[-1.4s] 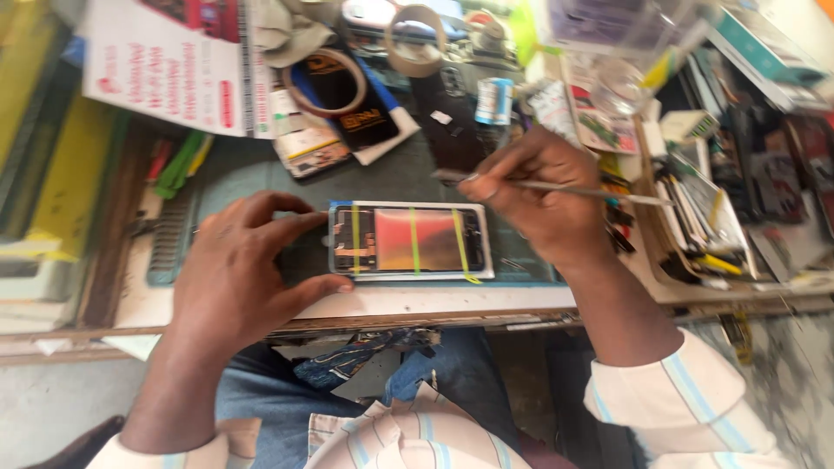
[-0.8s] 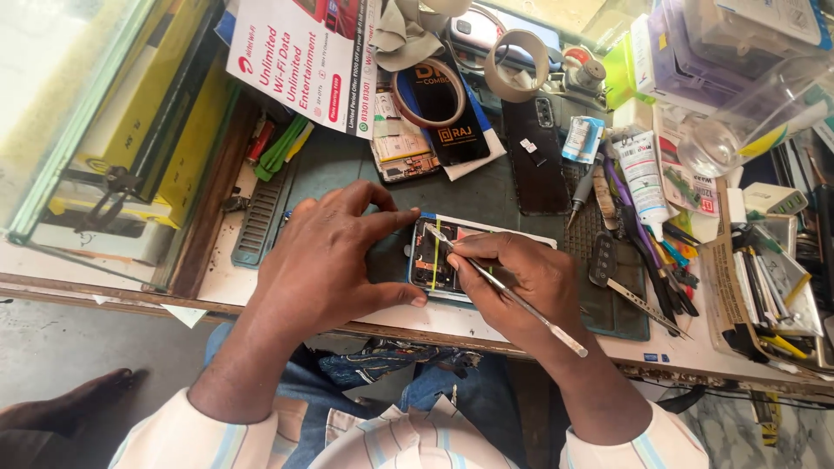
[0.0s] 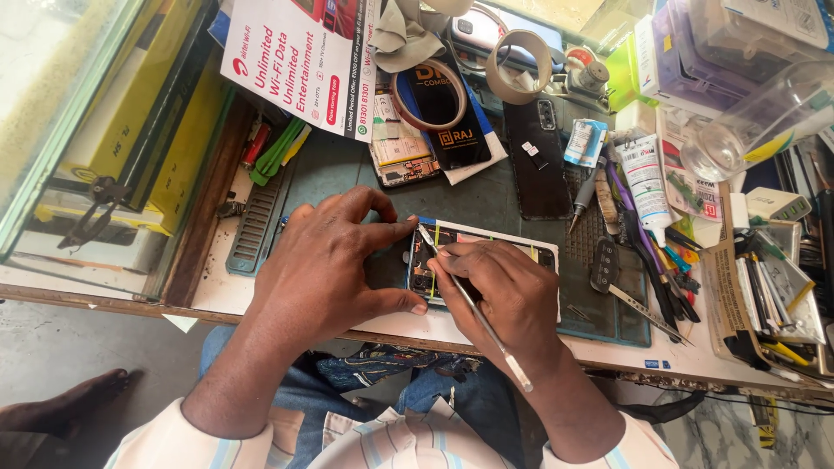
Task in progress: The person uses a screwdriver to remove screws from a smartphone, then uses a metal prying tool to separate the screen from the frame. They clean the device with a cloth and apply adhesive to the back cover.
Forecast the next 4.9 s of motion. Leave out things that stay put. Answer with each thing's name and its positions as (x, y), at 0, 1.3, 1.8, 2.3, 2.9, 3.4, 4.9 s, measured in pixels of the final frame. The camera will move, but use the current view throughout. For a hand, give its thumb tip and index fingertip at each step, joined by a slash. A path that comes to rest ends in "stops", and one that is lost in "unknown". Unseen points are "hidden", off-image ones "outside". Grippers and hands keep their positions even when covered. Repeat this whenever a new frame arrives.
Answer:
thin metal prying tool: (474, 307) (490, 303) (479, 292) (489, 290) (487, 291) (495, 288) (622, 397)
left hand: (421, 314)/(414, 221) (405, 200)/(396, 210) (394, 245)/(379, 240) (395, 283)/(389, 243) (404, 260)/(398, 230) (417, 226)/(390, 197) (444, 329)/(442, 204)
right hand: (436, 266)/(450, 259) (441, 257)/(456, 247) (440, 252)/(449, 240) (438, 261)/(444, 247) (441, 253)/(453, 249) (451, 247)/(461, 243) (578, 351)/(589, 343)

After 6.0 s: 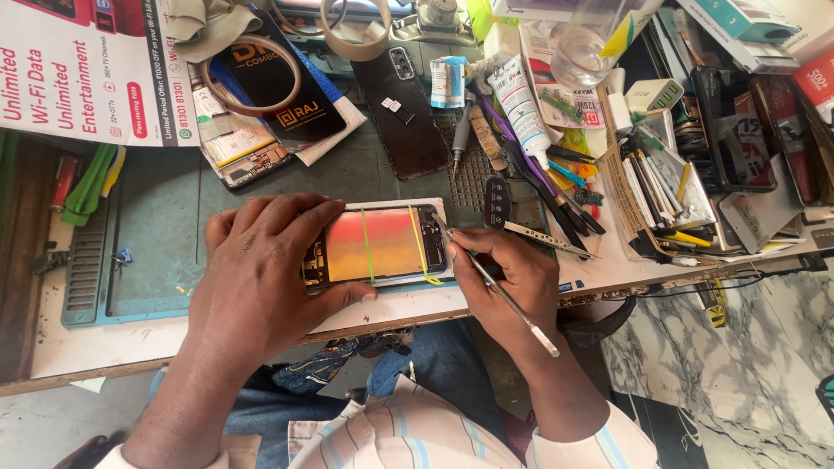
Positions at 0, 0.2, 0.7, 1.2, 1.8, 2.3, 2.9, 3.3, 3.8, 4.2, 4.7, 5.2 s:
thin metal prying tool: (496, 287) (502, 286) (504, 276) (502, 259) (526, 262) (521, 273) (506, 222) (496, 211) (487, 213) (494, 212) (504, 210) (505, 210)
left hand: (370, 300)/(333, 204) (371, 302)/(332, 206) (369, 311)/(334, 203) (369, 308)/(338, 204) (432, 200)/(434, 196) (433, 174)/(437, 170) (344, 322)/(277, 202) (330, 321)/(274, 211) (328, 320)/(279, 214) stops
right hand: (452, 248)/(459, 234) (453, 244)/(459, 231) (454, 241)/(456, 228) (451, 239)/(454, 230) (480, 229)/(484, 223) (470, 235)/(474, 223) (446, 219)/(443, 209) (440, 219)/(437, 209) (435, 225)/(433, 216) (442, 220)/(443, 211) stops

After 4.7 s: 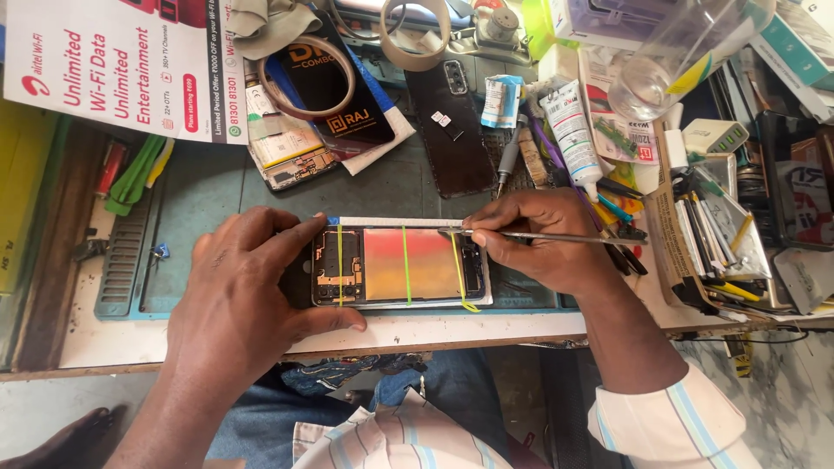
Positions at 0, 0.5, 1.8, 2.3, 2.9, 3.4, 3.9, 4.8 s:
thin metal prying tool: (542, 236) (543, 235) (546, 233) (542, 234) (537, 233) (545, 243) (520, 269) (522, 240)
left hand: (358, 331)/(317, 221) (357, 333)/(314, 220) (358, 328)/(318, 217) (360, 330)/(316, 220) (360, 330)/(316, 220) (406, 271)/(386, 206) (397, 209)/(411, 198) (349, 322)/(300, 234)
right hand: (483, 240)/(486, 233) (478, 239)/(481, 232) (480, 236)/(482, 231) (482, 241)/(486, 233) (473, 239)/(474, 233) (478, 228)/(478, 219) (468, 245)/(472, 232) (460, 242)/(458, 231)

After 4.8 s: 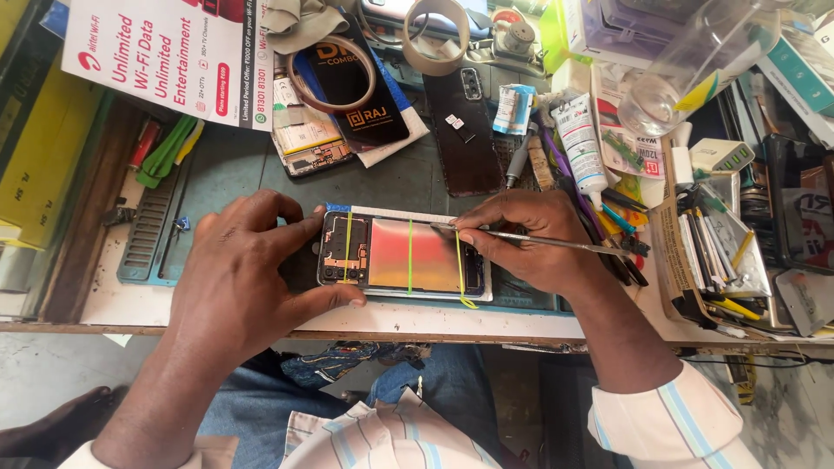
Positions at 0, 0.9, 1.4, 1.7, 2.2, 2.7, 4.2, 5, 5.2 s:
thin metal prying tool: (526, 238) (518, 233) (516, 232) (513, 230) (510, 235) (516, 257) (548, 274) (529, 273) (497, 226)
left hand: (357, 306)/(316, 220) (357, 305)/(316, 220) (360, 304)/(319, 221) (360, 300)/(317, 218) (358, 300)/(313, 222) (408, 226)/(407, 211) (338, 300)/(306, 202) (345, 296)/(317, 197) (344, 296)/(320, 200)
right hand: (467, 238)/(466, 226) (460, 237)/(461, 227) (458, 235)/(456, 224) (452, 236)/(452, 223) (448, 235)/(450, 224) (462, 237)/(467, 225) (480, 259)/(478, 242) (463, 257)/(461, 238) (431, 228)/(425, 215)

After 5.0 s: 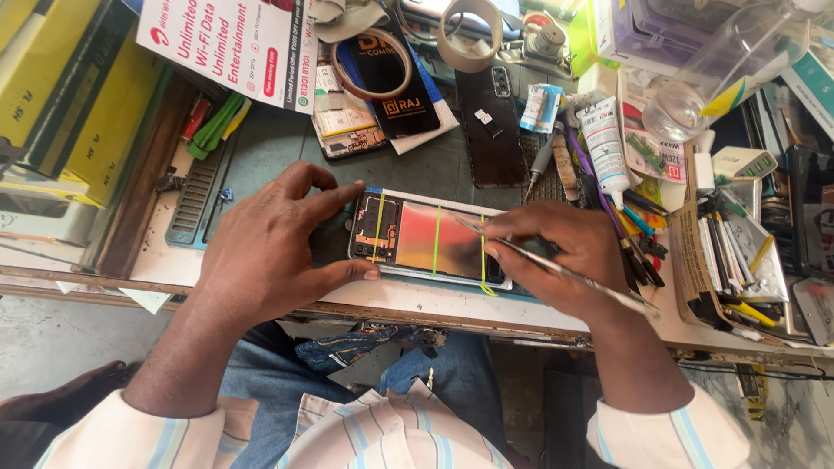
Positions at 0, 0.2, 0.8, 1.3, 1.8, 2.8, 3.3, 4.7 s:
thin metal prying tool: (556, 267) (527, 222) (508, 211) (509, 215) (503, 213) (507, 229) (508, 239) (582, 136)
left hand: (376, 279)/(355, 184) (375, 279)/(357, 187) (378, 275)/(361, 186) (379, 280)/(356, 186) (380, 279)/(359, 189) (409, 182)/(408, 179) (397, 183)/(398, 176) (335, 376)/(354, 351)
right hand: (492, 249)/(492, 230) (462, 220)/(458, 207) (451, 215)/(448, 204) (447, 215)/(445, 206) (442, 217)/(442, 205) (452, 219)/(452, 205) (449, 223)/(447, 210) (531, 116)/(532, 108)

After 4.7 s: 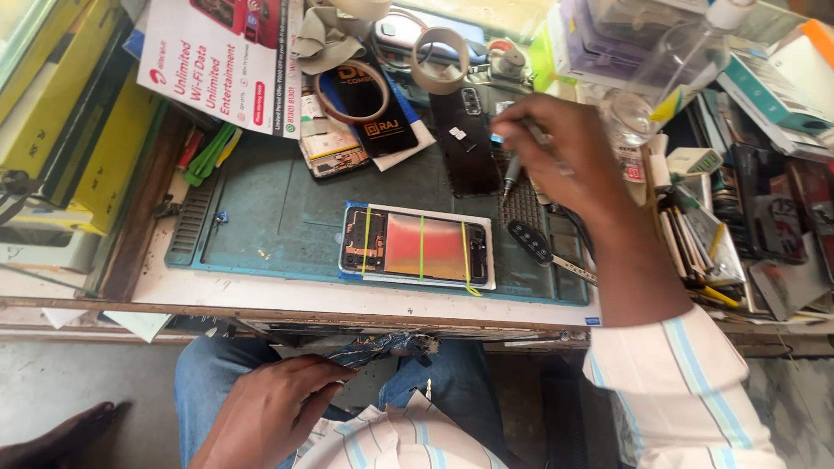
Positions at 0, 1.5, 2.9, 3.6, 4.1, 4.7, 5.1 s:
thin metal prying tool: (545, 146) (480, 155) (481, 157) (541, 152) (470, 196) (453, 225) (433, 248)
small black SIM tray: (468, 145) hidden hidden (460, 142) (383, 214) (362, 232) (365, 229)
small white SIM card: (457, 133) (457, 133) hidden (458, 137) (379, 205) hidden hidden
left hand: (331, 392)/(349, 367) (444, 112)/(445, 104) (453, 112)/(447, 103) (444, 134)/(448, 125) (365, 204)/(367, 193) (351, 229)/(354, 215) (352, 231)/(352, 221)
right hand: (498, 131)/(498, 124) (466, 142)/(481, 129) (469, 133)/(476, 128) (467, 142)/(496, 122) (391, 203)/(417, 186) (375, 232)/(396, 206) (374, 234)/(392, 217)

